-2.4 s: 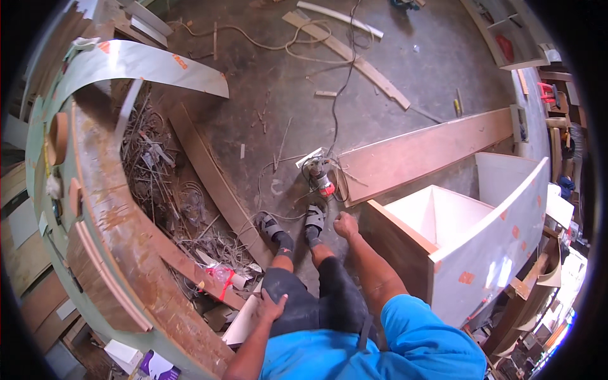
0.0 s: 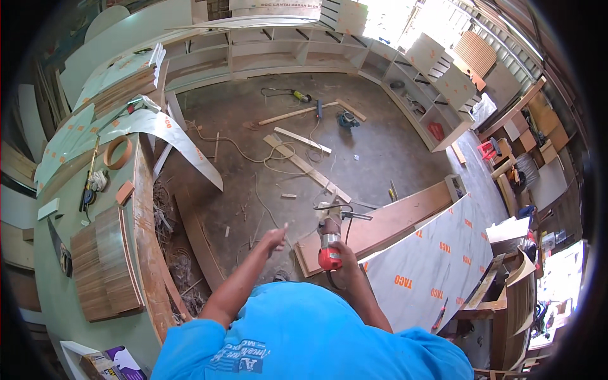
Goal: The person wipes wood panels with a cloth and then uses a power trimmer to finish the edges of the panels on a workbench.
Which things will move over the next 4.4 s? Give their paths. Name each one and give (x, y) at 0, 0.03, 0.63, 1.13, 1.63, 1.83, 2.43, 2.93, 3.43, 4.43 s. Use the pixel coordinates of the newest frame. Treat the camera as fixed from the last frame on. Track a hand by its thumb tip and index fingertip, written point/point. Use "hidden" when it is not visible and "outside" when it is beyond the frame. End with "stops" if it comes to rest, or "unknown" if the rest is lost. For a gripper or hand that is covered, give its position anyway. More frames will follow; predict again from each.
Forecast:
red power trimmer: (330, 242) (331, 243) (348, 250) (291, 245) (271, 216) (270, 216) (301, 183) (243, 225) (219, 221) (292, 202)
left hand: (286, 230)/(285, 238) (287, 222)/(287, 231) (305, 148)/(319, 158) (225, 153)/(228, 155) (229, 207)/(240, 214) (220, 216)/(223, 225) (197, 273)/(175, 263) (234, 222)/(245, 228) (200, 209)/(219, 210) (283, 223)/(265, 200)
right hand: (332, 243)/(329, 244) (334, 247)/(331, 247) (345, 260)/(344, 253) (303, 249)/(296, 251) (289, 218)/(266, 229) (292, 220)/(268, 231) (316, 191)/(270, 192) (250, 231)/(246, 237) (248, 279)/(245, 266) (289, 206)/(289, 196)

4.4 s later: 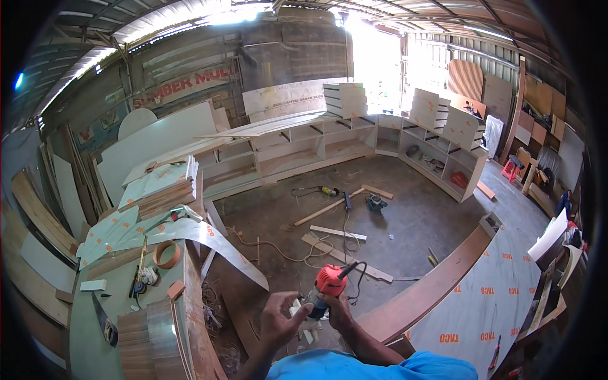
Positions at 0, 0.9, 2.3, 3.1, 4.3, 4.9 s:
red power trimmer: (324, 293) (316, 281) (252, 301) (275, 298) (325, 286) (316, 300)
narrow wood-grain panel: (163, 342) (163, 342) (163, 342) (163, 342) (142, 342) (148, 347)
wide wood-grain panel: (138, 346) (138, 346) (138, 346) (138, 346) (123, 345) (135, 348)
left hand: (314, 310)/(298, 294) (327, 268)/(303, 259) (227, 284)/(232, 286) (213, 319)/(200, 316) (152, 351)/(129, 349) (149, 352)/(142, 359)
right hand: (321, 297)/(320, 288) (310, 302)/(311, 289) (255, 315)/(253, 305) (276, 313)/(275, 302) (320, 296)/(323, 292) (314, 309)/(316, 306)

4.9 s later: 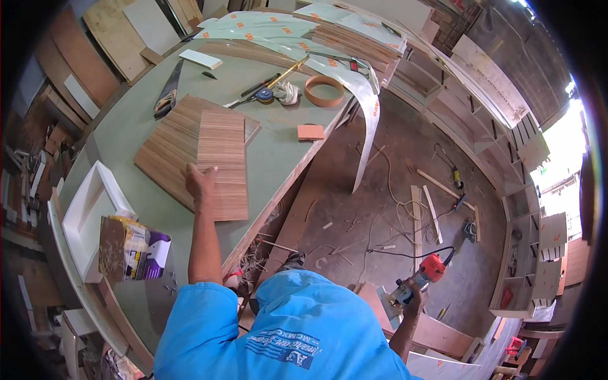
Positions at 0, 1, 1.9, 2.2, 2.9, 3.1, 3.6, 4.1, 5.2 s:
red power trimmer: (421, 278) (372, 305) (321, 240) (301, 243) (281, 243) (280, 241) (285, 240) (287, 235) (296, 212)
narrow wood-grain panel: (222, 163) (291, 155) (284, 174) (285, 173) (281, 170) stops
left hand: (216, 167)/(199, 168) (274, 140)/(266, 145) (277, 166)/(258, 166) (277, 164)/(259, 165) (277, 164)/(261, 168) stops
right hand: (414, 284)/(413, 280) (362, 314)/(366, 308) (302, 237)/(316, 227) (278, 235)/(299, 226) (268, 228)/(283, 223) (267, 226)/(282, 220) (276, 225)/(288, 220) (267, 222)/(288, 216) (278, 206)/(293, 197)

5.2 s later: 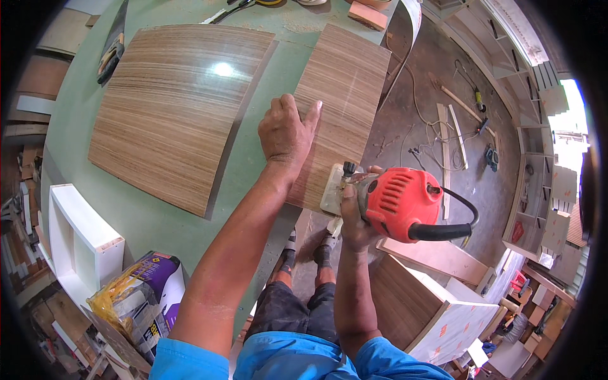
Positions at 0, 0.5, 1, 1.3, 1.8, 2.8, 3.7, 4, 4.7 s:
red power trimmer: (385, 200) (396, 171) (402, 143) (408, 127) (414, 96) (411, 86) (426, 80) (430, 60) (430, 38)
narrow wood-grain panel: (336, 116) (337, 114) (335, 112) (337, 112) (337, 111) (336, 102) (340, 89) (340, 88) (340, 83)
left hand: (319, 105)/(293, 111) (320, 105)/(293, 110) (319, 105)/(292, 110) (321, 105)/(294, 110) (322, 105)/(294, 111) (323, 59)/(305, 59) (329, 40)/(318, 44) stops
right hand: (348, 188)/(377, 173) (357, 158)/(386, 149) (371, 133)/(398, 126) (375, 116)/(403, 111) (380, 87)/(414, 82) (376, 78)/(405, 70) (392, 70)/(411, 67) (398, 52)/(421, 51) (403, 30)/(428, 33)

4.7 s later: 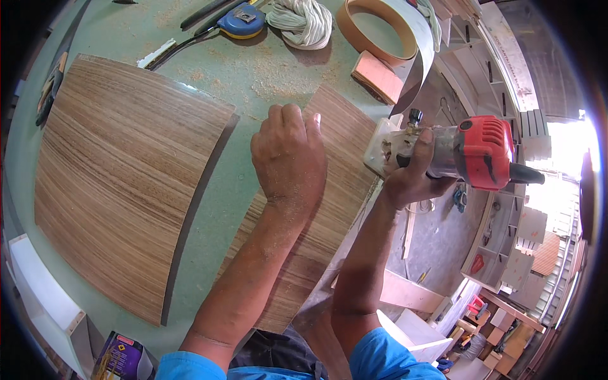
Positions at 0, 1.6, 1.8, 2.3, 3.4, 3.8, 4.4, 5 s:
red power trimmer: (456, 152) (461, 139) (475, 210) (443, 309) (427, 313) (417, 305) (399, 307) (407, 297)
narrow wood-grain panel: (314, 198) (317, 201) (309, 207) (288, 215) (303, 189) (301, 179) (285, 178) (288, 177)
left hand: (315, 116)/(298, 123) (315, 121)/(299, 125) (312, 115)/(288, 120) (355, 208)/(319, 124) (308, 238)/(368, 181) (324, 224)/(364, 171) (368, 158)/(339, 149) (368, 159)/(343, 155)
right hand: (425, 132)/(455, 137) (435, 124)/(465, 131) (462, 199)/(471, 198) (431, 303)/(441, 302) (409, 315)/(422, 305) (392, 307)/(411, 288) (367, 298)/(386, 262) (368, 288)/(408, 255)

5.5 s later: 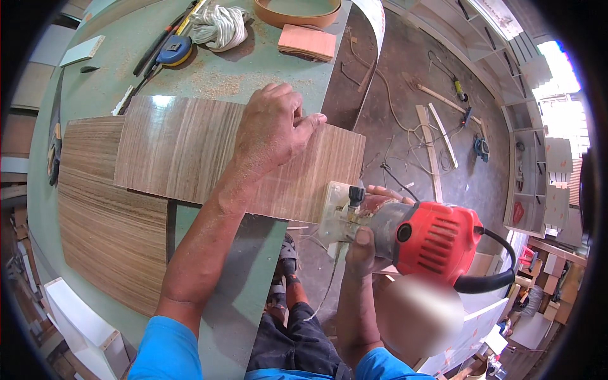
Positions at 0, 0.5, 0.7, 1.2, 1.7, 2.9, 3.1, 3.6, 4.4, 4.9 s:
red power trimmer: (412, 237) (424, 185) (428, 167) (430, 142) (432, 129) (477, 277) (456, 286) (398, 313) (324, 346) (335, 344)
narrow wood-grain panel: (239, 159) (233, 156) (234, 157) (232, 157) (231, 155) (260, 188) (260, 185) (286, 192) stops
left hand: (321, 119)/(290, 122) (321, 118)/(290, 121) (322, 118)/(292, 121) (322, 118)/(292, 120) (323, 118)/(292, 121) (333, 212)/(325, 204) (253, 154)/(218, 144) (303, 155)/(251, 125) (299, 152)/(247, 141) (296, 153)/(250, 143)
right hand: (356, 230)/(402, 188) (378, 174)/(403, 153) (386, 158)/(408, 139) (391, 135)/(426, 118) (392, 121)/(429, 109) (465, 271)/(476, 255) (439, 286)/(455, 266) (361, 318)/(388, 297) (288, 331)/(323, 296) (284, 328)/(329, 289)

